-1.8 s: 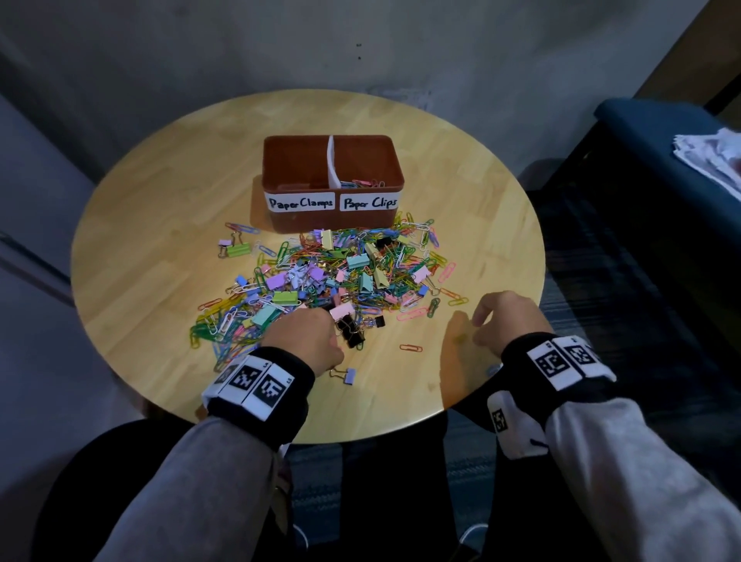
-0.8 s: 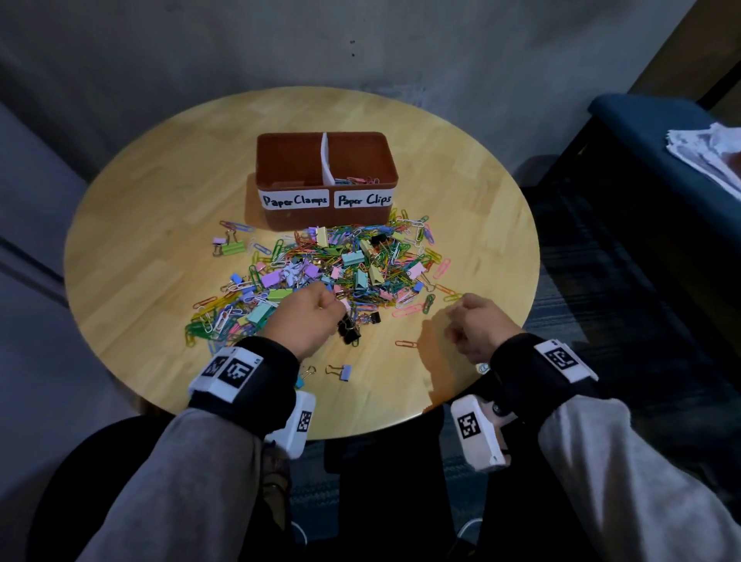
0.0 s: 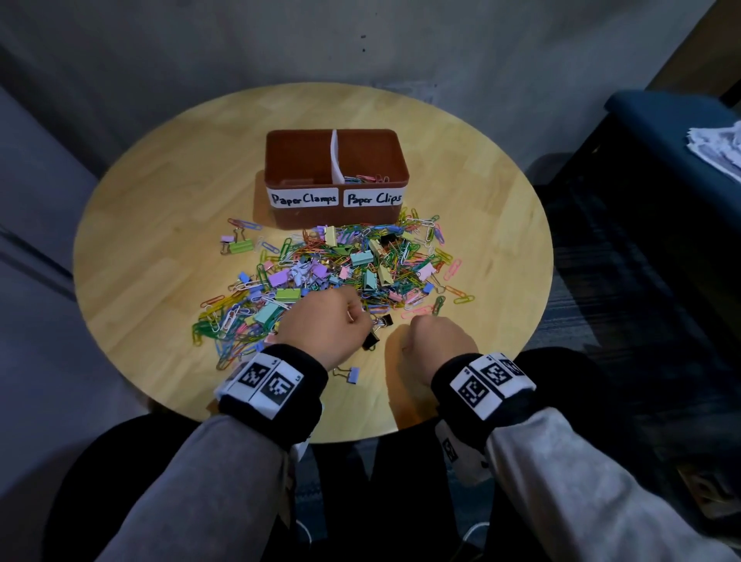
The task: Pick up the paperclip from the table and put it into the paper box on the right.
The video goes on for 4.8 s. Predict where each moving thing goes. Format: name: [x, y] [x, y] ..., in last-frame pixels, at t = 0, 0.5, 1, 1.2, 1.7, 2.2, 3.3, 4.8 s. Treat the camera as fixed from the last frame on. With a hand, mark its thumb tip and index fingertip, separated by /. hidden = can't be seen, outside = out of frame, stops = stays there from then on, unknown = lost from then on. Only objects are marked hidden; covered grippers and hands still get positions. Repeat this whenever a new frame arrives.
bunch of colored paperclips: hidden hidden hidden hidden hidden [380, 316] hidden [428, 268]
small black binder clip: [386, 321] [391, 331] [390, 332] [392, 335] hidden hidden hidden [401, 348]
left hand: [366, 309]/[353, 320] [363, 320]/[357, 324] [373, 323]/[370, 305] [379, 318]/[372, 313] [345, 307]/[348, 303] [321, 307]/[331, 302] [355, 315]/[356, 316] [363, 318]/[369, 324]
right hand: [414, 343]/[413, 340] [402, 332]/[407, 340] [415, 333]/[407, 322] [398, 328]/[393, 332] [394, 334]/[389, 321] [388, 318]/[371, 310] [389, 314]/[386, 309] [428, 251]/[434, 275]

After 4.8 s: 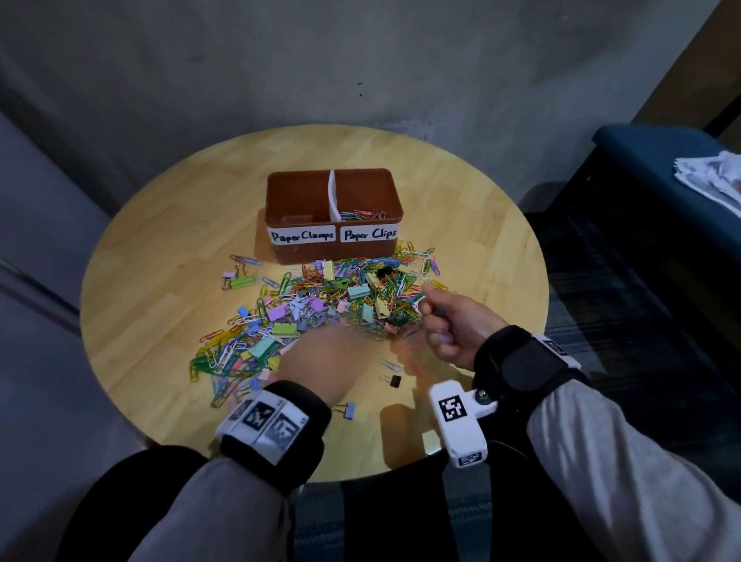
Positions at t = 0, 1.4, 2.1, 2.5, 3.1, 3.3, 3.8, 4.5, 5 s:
bunch of colored paperclips: [421, 301] hidden [432, 324] [426, 240] [394, 193] [400, 195] [369, 214] stops
bunch of colored paperclips: hidden hidden [353, 310] [319, 279] [325, 212] [335, 203] [360, 212] stops
left hand: [359, 352]/[365, 358] [359, 330]/[350, 342] [341, 314]/[366, 316] [319, 244]/[326, 275] [321, 175]/[340, 190] [326, 157]/[346, 180] [337, 165]/[355, 187] [370, 367]/[381, 365] [375, 353]/[375, 357]
right hand: [421, 285]/[427, 309] [416, 349]/[423, 342] [420, 305]/[424, 308] [418, 232]/[421, 234] [389, 171]/[376, 178] [390, 166]/[375, 179] [394, 159]/[381, 173] [457, 331]/[438, 326] [438, 321]/[439, 313]

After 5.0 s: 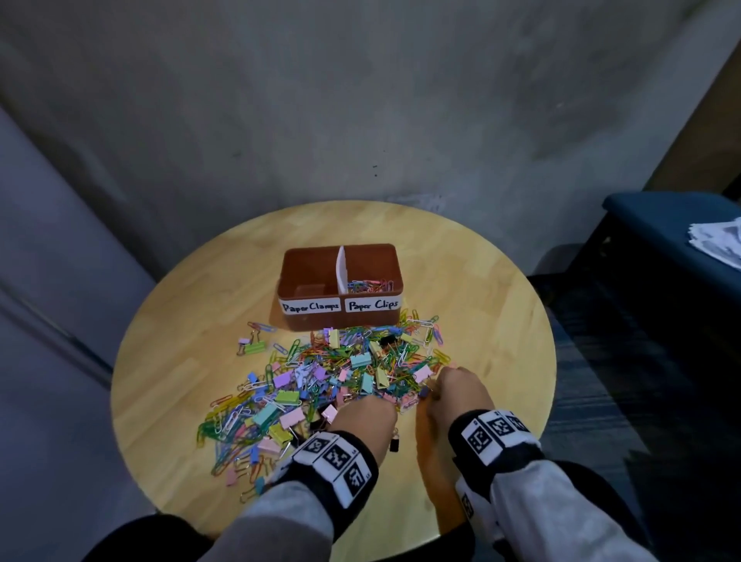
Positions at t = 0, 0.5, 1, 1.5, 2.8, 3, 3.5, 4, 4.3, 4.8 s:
bunch of green and yellow paperclips: hidden hidden hidden [443, 407] hidden hidden [447, 366] [446, 357] [445, 352] hidden
left hand: [372, 426]/[373, 429] [382, 425]/[380, 419] [370, 416]/[379, 419] [364, 405]/[376, 421] [406, 421]/[397, 414] [407, 424]/[396, 423] [392, 382]/[389, 390] [398, 346]/[392, 370] [384, 347]/[388, 363] [403, 353]/[389, 347]
right hand: [437, 393]/[440, 385] [444, 390]/[443, 388] [468, 397]/[461, 391] [465, 405]/[450, 405] [446, 400]/[443, 401] [444, 398]/[443, 398] [442, 368]/[444, 362] [445, 344]/[450, 372] [455, 337]/[450, 352] [434, 347]/[446, 345]

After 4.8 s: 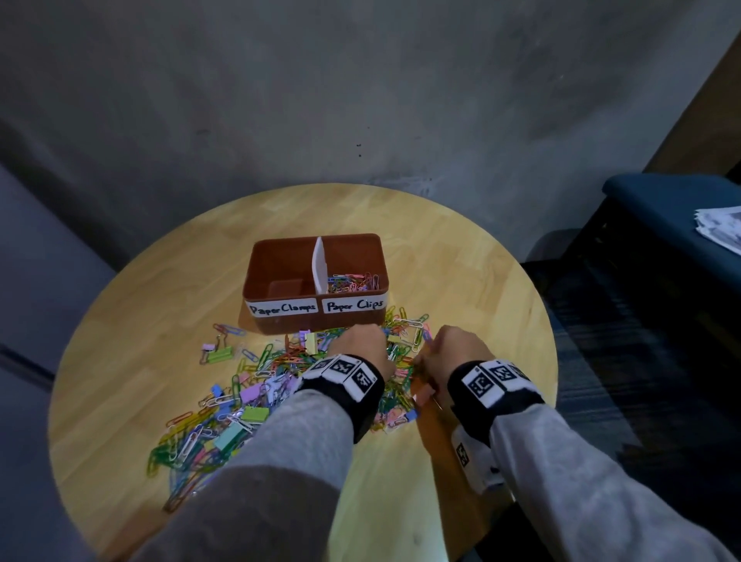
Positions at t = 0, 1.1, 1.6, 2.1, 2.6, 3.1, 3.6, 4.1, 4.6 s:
bunch of green and yellow paperclips: hidden hidden [399, 359] [421, 397] [421, 362] [383, 262] [352, 287] stops
bunch of yellow and pink paperclips: hidden hidden [343, 387] [305, 378] [321, 373] [320, 268] [341, 290] stops
left hand: [389, 360]/[373, 353] [374, 392]/[366, 412] [340, 363]/[335, 395] [316, 364]/[320, 376] [333, 364]/[334, 369] [326, 243]/[333, 259] [329, 283]/[336, 293] [317, 476]/[324, 474] [328, 502]/[335, 495]
right hand: [424, 352]/[438, 349] [380, 371]/[393, 394] [398, 357]/[411, 372] [403, 373]/[412, 385] [404, 334]/[407, 352] [378, 246]/[379, 247] [368, 267]/[360, 267] [361, 507]/[371, 509] [373, 510]/[370, 504]

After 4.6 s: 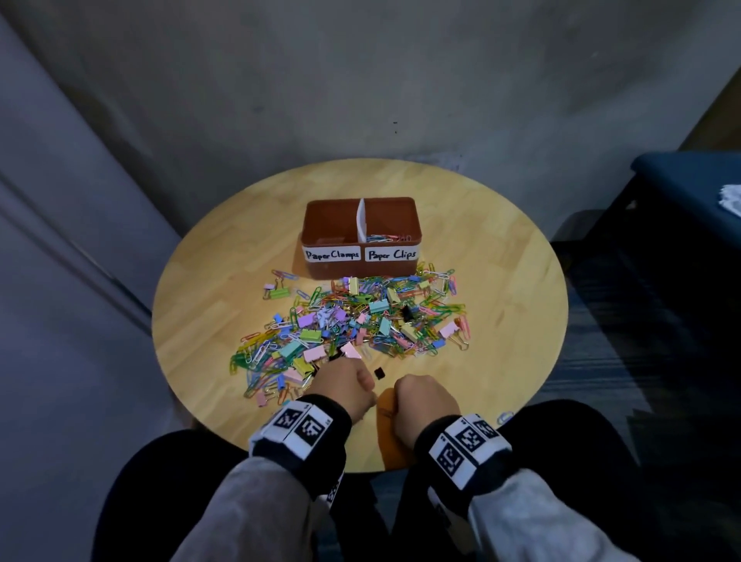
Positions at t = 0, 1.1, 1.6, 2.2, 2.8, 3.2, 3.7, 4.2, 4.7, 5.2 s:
bunch of colored paperclips: hidden hidden [555, 316] hidden hidden hidden hidden [427, 341] [456, 349] hidden
yellow binder clip: [409, 331] [409, 331] [409, 331] hidden hidden [414, 333] [416, 335] [417, 346] [394, 379] hidden
left hand: [368, 395]/[374, 390] [461, 394]/[448, 399] [485, 396]/[466, 385] [414, 344]/[431, 353] [413, 323]/[410, 318] [414, 333]/[416, 319] [415, 332]/[409, 321] [415, 348]/[414, 332] [395, 373]/[395, 358] [416, 412]/[421, 398]
right hand: [403, 403]/[401, 402] [505, 323]/[492, 315] [554, 329]/[541, 325] [496, 337]/[487, 332] [476, 333]/[470, 330] [463, 348]/[465, 349] [470, 354]/[465, 349] [429, 367]/[417, 343] [449, 369]/[445, 360] [477, 366]/[476, 364]

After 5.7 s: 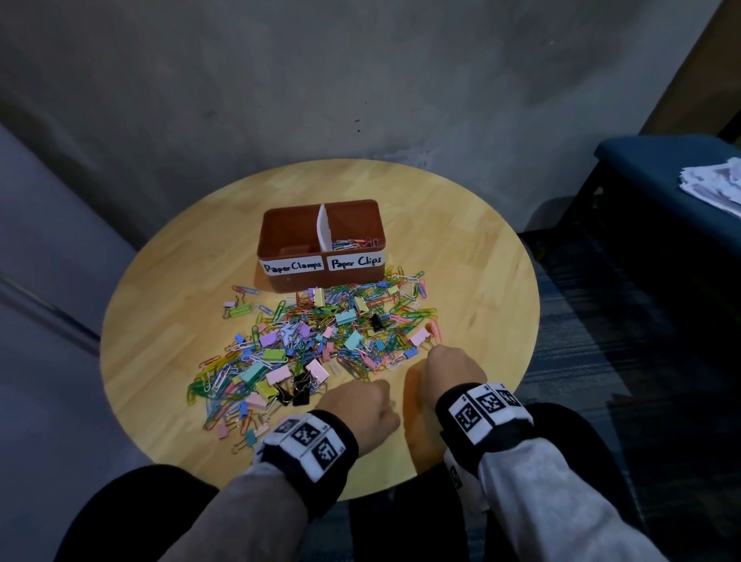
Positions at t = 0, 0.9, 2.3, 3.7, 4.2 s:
left hand: [389, 400]/[378, 407] [353, 318]/[338, 323] [365, 330]/[373, 334] [364, 347]/[367, 342] [375, 350]/[370, 354]
right hand: [440, 365]/[437, 362] [445, 312]/[437, 316] [441, 305]/[430, 290] [418, 312]/[418, 317] [431, 302]/[429, 308]

